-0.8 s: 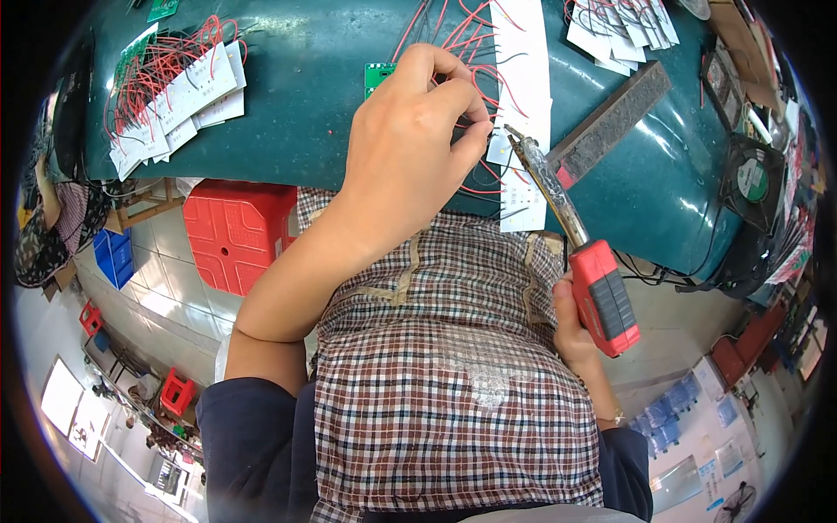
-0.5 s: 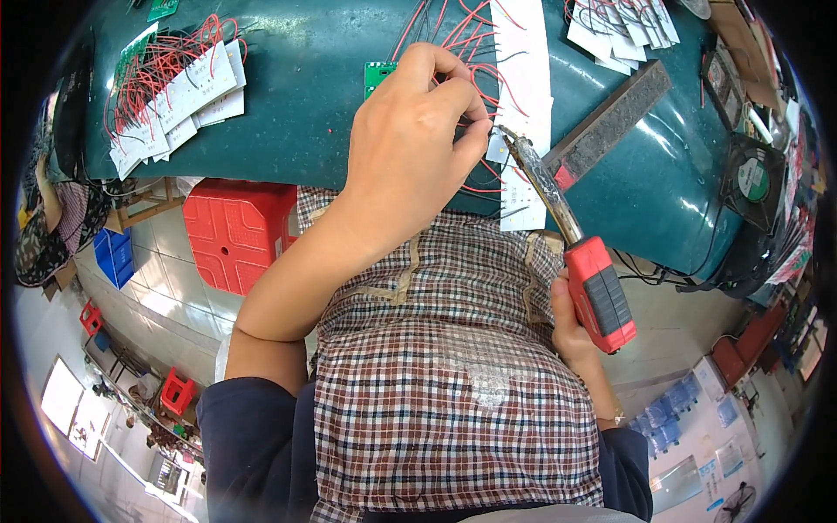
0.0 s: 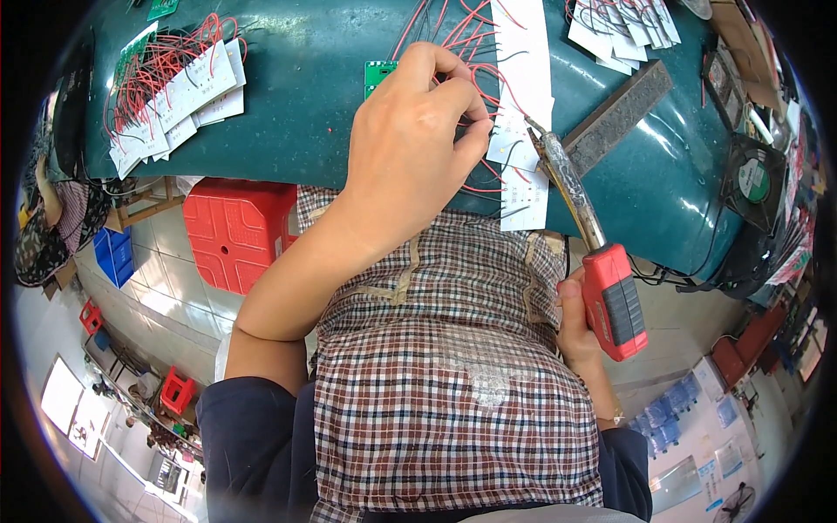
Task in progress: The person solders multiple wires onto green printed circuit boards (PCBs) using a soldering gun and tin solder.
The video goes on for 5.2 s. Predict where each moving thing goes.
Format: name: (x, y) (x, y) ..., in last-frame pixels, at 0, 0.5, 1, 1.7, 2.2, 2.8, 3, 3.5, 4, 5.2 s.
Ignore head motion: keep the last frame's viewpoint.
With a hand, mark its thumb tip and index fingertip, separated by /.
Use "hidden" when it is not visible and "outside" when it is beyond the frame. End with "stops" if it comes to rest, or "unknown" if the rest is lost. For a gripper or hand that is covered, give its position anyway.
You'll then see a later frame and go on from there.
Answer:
red and black soldering gun: (609, 281) (635, 276) (652, 272) (753, 172) outside outside (561, 45) (554, 53) (716, 123) (670, 153)
thin black wire: hidden (413, 29) (412, 46) (429, 16) (446, 21) (467, 28) (466, 19) (496, 30) (495, 25) (501, 31)
right hand: (554, 285)/(564, 278) (585, 275)/(589, 273) (601, 269)/(604, 272) (681, 170)/(694, 151) (538, 11)/outside (554, 46)/outside (548, 94)/(583, 26) (535, 103)/(574, 32) (643, 166)/(672, 115) (609, 183)/(627, 149)

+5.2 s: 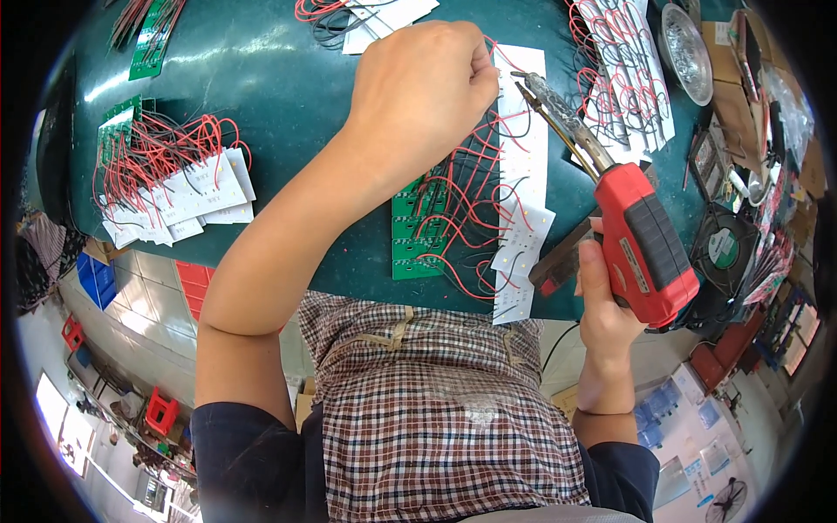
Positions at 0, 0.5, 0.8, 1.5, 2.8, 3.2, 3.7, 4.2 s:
red and black soldering gun: (636, 222) (638, 237) (630, 236) (619, 237) (620, 211) (656, 225) (644, 225) (609, 140)
green circuit board with red and black wires: (418, 226) (418, 226) (418, 226) (418, 226) (418, 226) (418, 226) (418, 226) (406, 169)
thin black wire: (493, 105) (502, 91) (504, 92) (502, 91) (501, 78) (501, 78) (481, 75) hidden
left hand: (490, 76)/(469, 66) (490, 88)/(482, 77) (492, 91)/(475, 84) (483, 87)/(475, 82) (481, 74)/(473, 70) (484, 74)/(473, 62) (482, 47)/(438, 46) (406, 171)/(375, 173)
right hand: (579, 249)/(598, 218) (581, 262)/(602, 233) (575, 265)/(582, 242) (568, 258)/(578, 246) (569, 241)/(579, 222) (602, 243)/(619, 231) (593, 225)/(643, 224) (568, 168)/(628, 160)

